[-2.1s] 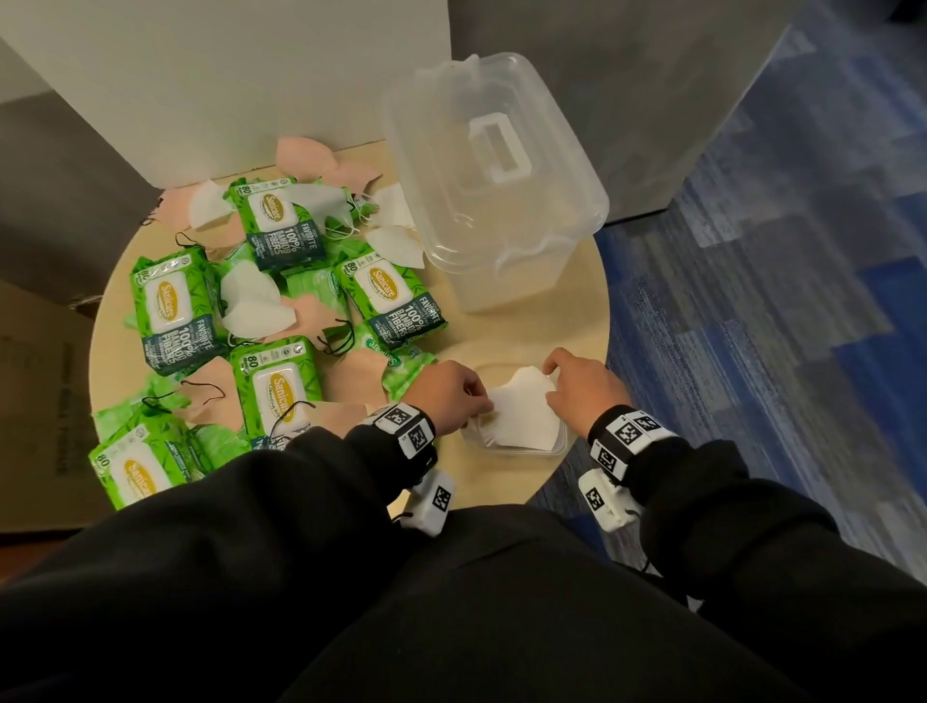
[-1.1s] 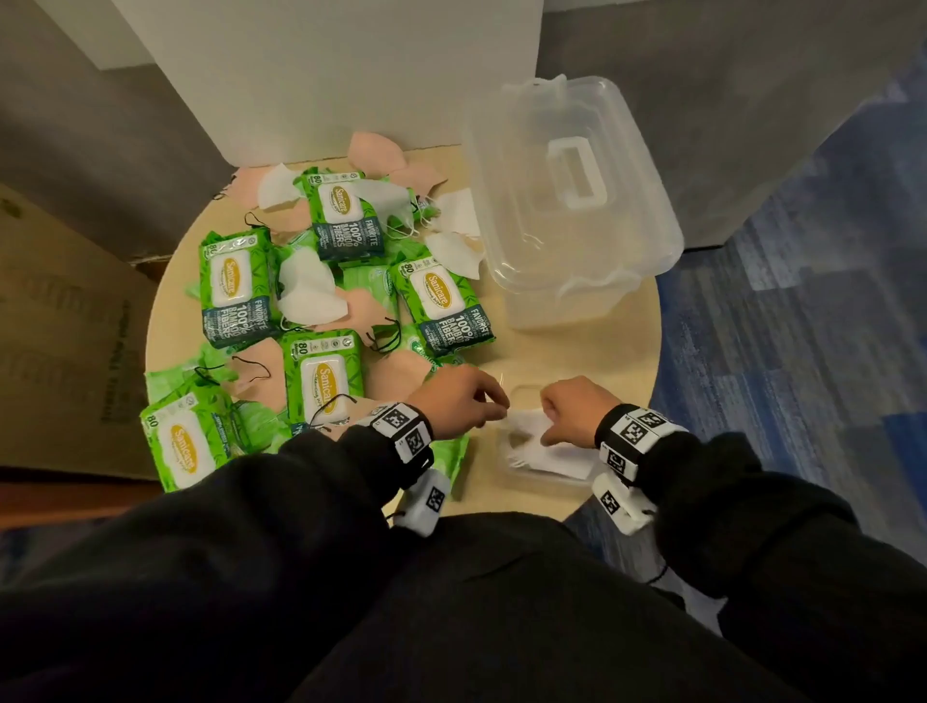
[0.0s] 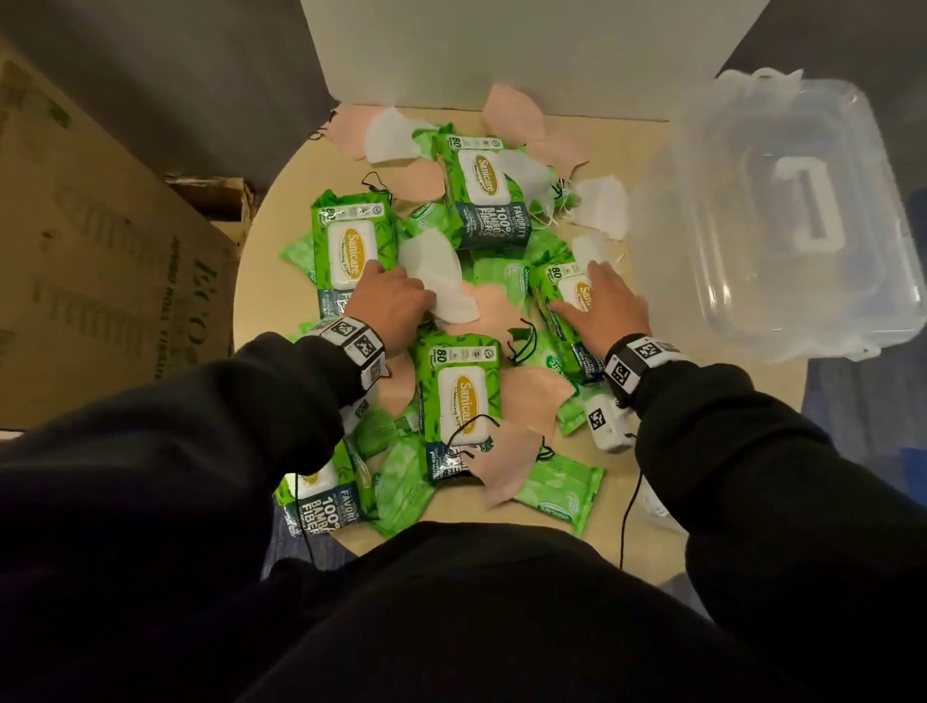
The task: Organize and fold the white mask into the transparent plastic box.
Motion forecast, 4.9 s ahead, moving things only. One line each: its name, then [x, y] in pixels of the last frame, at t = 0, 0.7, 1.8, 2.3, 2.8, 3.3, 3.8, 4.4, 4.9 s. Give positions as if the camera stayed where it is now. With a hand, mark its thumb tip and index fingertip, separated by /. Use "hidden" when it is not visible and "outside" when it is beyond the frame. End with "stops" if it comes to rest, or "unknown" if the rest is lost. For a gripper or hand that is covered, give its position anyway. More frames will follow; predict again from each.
white face mask: [452, 303] [433, 343] [409, 315] [413, 285] [477, 354] [459, 383] [446, 390] [462, 391] [591, 423]
white face mask: [594, 252] [536, 362] [532, 337] [506, 349] [482, 351] [464, 386] [450, 393] [465, 395] [595, 427]
left hand: [406, 315]/[426, 309] [411, 342]/[416, 335] [393, 322]/[398, 315] [394, 277]/[402, 273] [486, 382]/[484, 350] [441, 360]/[432, 356] [426, 367]/[414, 368] [450, 367]/[438, 371] [601, 482]/[577, 463]
right hand: [554, 300]/[592, 264] [557, 321]/[557, 328] [552, 303]/[542, 323] [525, 345]/[523, 333] [493, 354]/[483, 341] [474, 358]/[466, 364] [472, 374]/[471, 369] [511, 365]/[520, 380] [614, 413]/[612, 409]

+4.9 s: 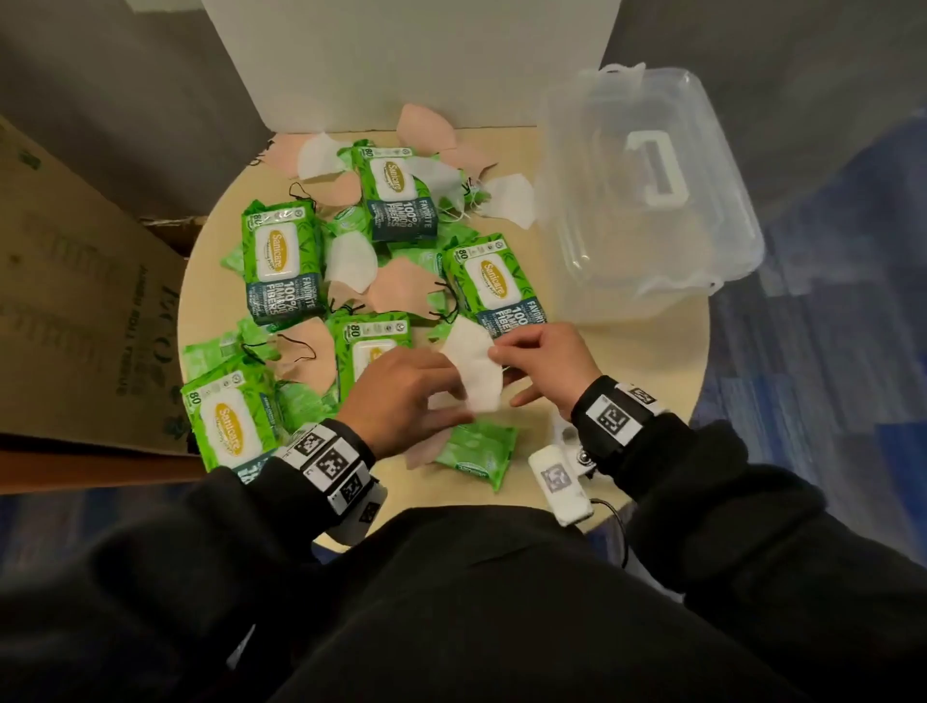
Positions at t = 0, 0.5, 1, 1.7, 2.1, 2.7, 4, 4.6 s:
white face mask: [472, 364] [557, 376] [610, 405] [612, 432] [607, 432] [599, 439] [585, 454] [585, 454]
white face mask: [475, 367] [568, 381] [621, 411] [623, 437] [618, 437] [609, 446] hidden hidden
left hand: [477, 411]/[459, 399] [554, 412]/[547, 370] [557, 399]/[550, 387] [566, 429]/[567, 430] [570, 430]/[570, 431] [582, 447]/[573, 439] [298, 303]/[301, 287] [366, 292]/[364, 279]
right hand: [491, 353]/[491, 351] [586, 366]/[585, 359] [659, 411]/[660, 405] [659, 428]/[657, 430] [655, 427]/[654, 430] [607, 441]/[608, 422] [402, 296]/[405, 293] [397, 187]/[431, 177]

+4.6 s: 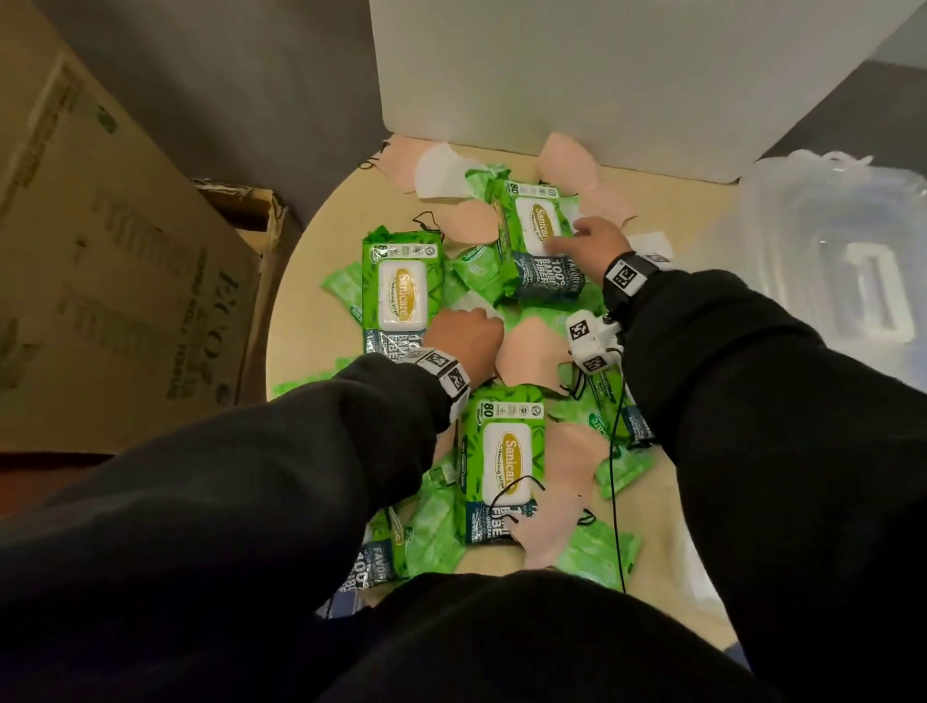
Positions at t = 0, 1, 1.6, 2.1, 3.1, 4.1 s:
white face mask: [475, 306] [376, 326] [621, 465] [638, 502] [643, 527] [637, 537]
white face mask: [569, 213] [568, 406] [633, 459] [660, 485] [649, 518] [638, 529]
left hand: [491, 354]/[486, 335] [348, 319]/[355, 319] [611, 481]/[613, 462] [635, 497]/[633, 497] [653, 517]/[638, 516] [632, 522]/[615, 529]
right hand: [544, 238]/[575, 227] [604, 378]/[599, 372] [624, 482]/[610, 456] [691, 487]/[676, 469] [710, 508]/[660, 501] [685, 512]/[662, 516]

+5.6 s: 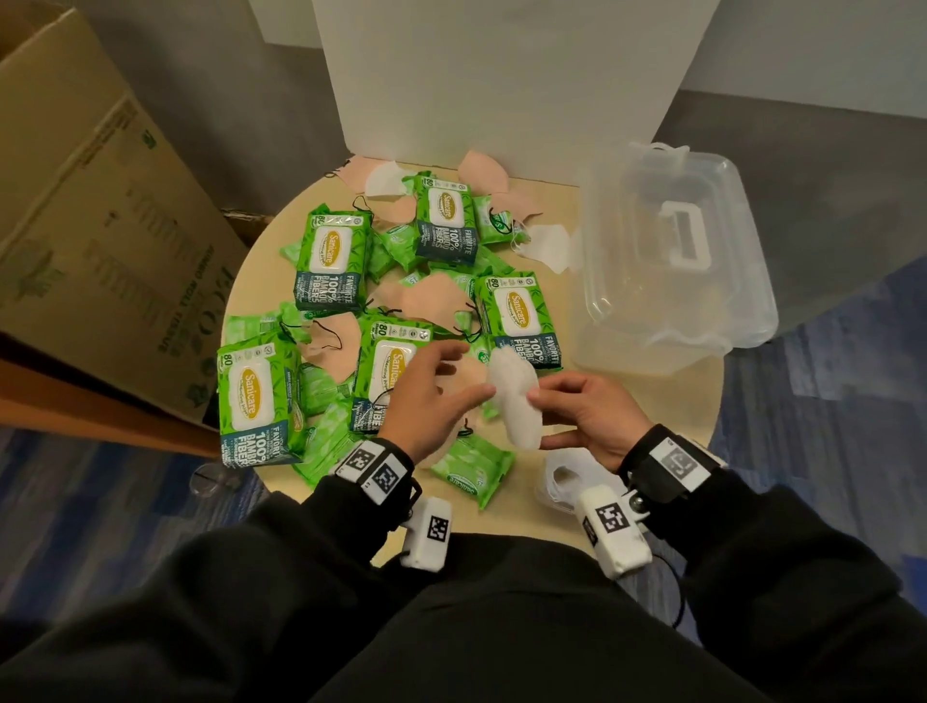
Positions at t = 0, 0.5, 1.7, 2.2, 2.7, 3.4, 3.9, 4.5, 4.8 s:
white face mask: [514, 397] [560, 420] [601, 461] [603, 476] stops
white face mask: [517, 399] [565, 422] [607, 464] [608, 480] [610, 482] hidden hidden hidden hidden
left hand: [490, 387]/[469, 350] [529, 408]/[518, 416] [572, 448]/[572, 434] [580, 461]/[585, 461] [581, 463]/[587, 463] [546, 399]/[542, 403] [387, 245]/[384, 238] [382, 204]/[391, 200] [392, 218]/[390, 217]
right hand: [527, 396]/[528, 393] [589, 415]/[585, 415] [642, 471]/[645, 460] [646, 476]/[645, 466] [647, 471]/[651, 446] [573, 433]/[590, 432] [495, 280]/[501, 278] [487, 255]/[502, 253] [503, 258]/[521, 248]

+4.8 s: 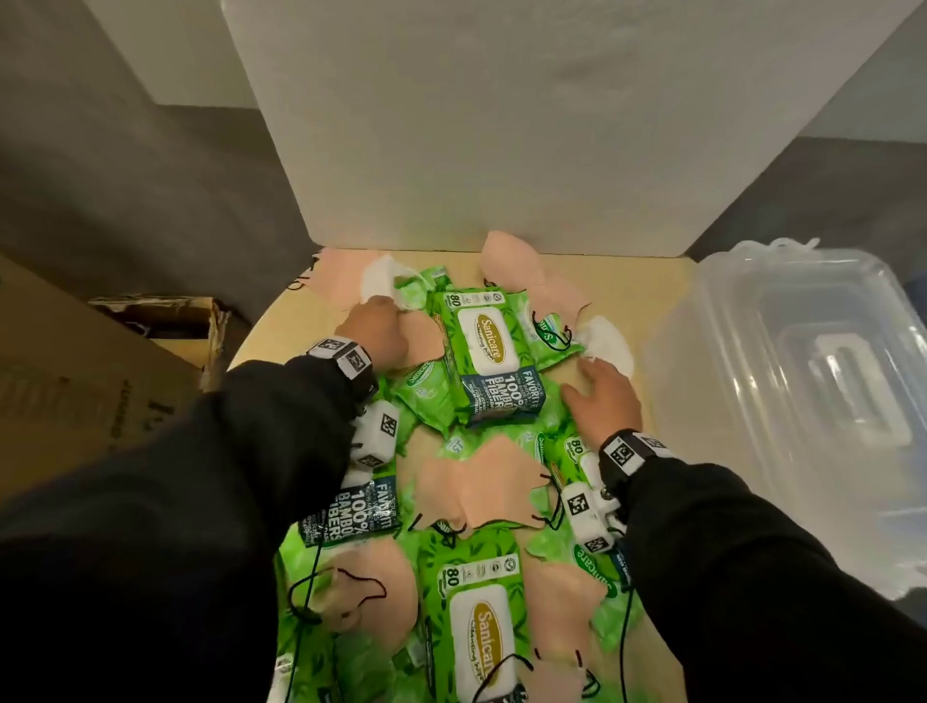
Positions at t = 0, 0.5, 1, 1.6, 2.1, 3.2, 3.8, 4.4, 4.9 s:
white face mask: [385, 278] [310, 360] [334, 524] [505, 615] [573, 644] outside outside outside outside
white face mask: [607, 345] [572, 380] [496, 540] [513, 624] [594, 665] outside [582, 702] outside outside
left hand: [399, 343]/[391, 335] [293, 373]/[265, 352] [315, 522]/[302, 494] [516, 630]/[509, 603] [559, 644]/[579, 616] outside outside outside outside
right hand: [564, 387]/[577, 362] [568, 411]/[605, 367] [528, 551]/[556, 496] [514, 641]/[525, 582] outside/[593, 597] outside outside outside outside

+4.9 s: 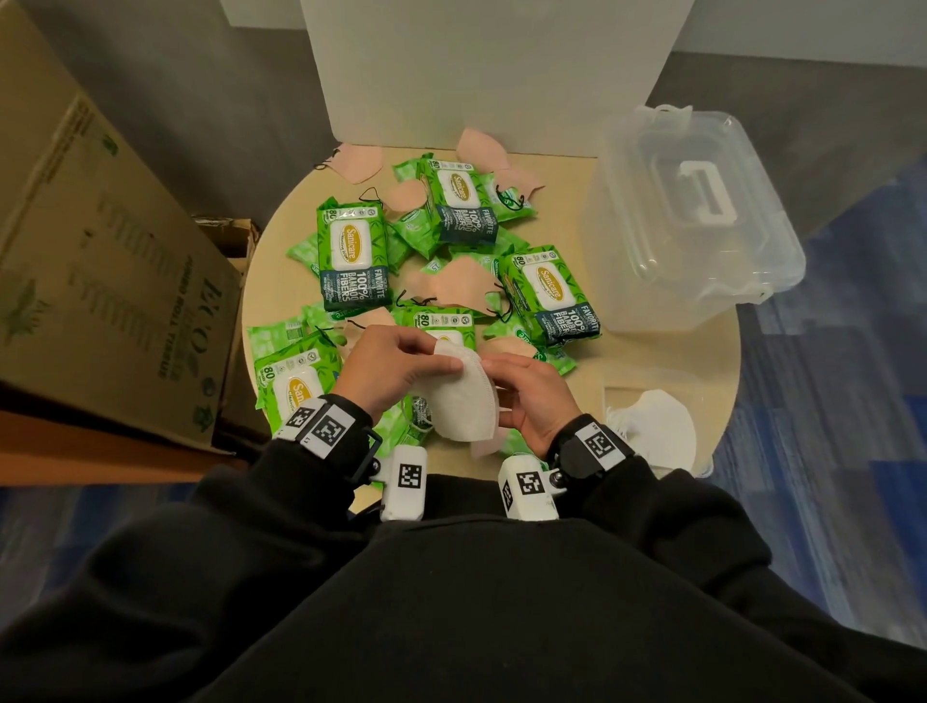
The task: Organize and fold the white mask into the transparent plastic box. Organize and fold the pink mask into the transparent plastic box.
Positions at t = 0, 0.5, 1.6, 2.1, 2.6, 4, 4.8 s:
white face mask: [463, 393] [459, 390] [655, 410] [698, 424] [689, 425] [665, 427] [665, 427]
white face mask: [468, 394] [463, 393] [653, 413] [692, 427] [682, 429] hidden hidden
pink face mask: [365, 326] [365, 326] [365, 326] [365, 326] [365, 326] [365, 326] [429, 383]
left hand: [462, 365]/[446, 359] [452, 357]/[437, 358] [585, 400]/[577, 385] [681, 422]/[676, 421] [651, 430]/[653, 430] [586, 387]/[580, 388] [412, 352]/[412, 348]
right hand: [479, 366]/[472, 363] [472, 375]/[468, 362] [677, 407]/[677, 399] [700, 416]/[701, 409] [700, 424]/[700, 414] [643, 397]/[648, 397] [506, 352]/[514, 348]

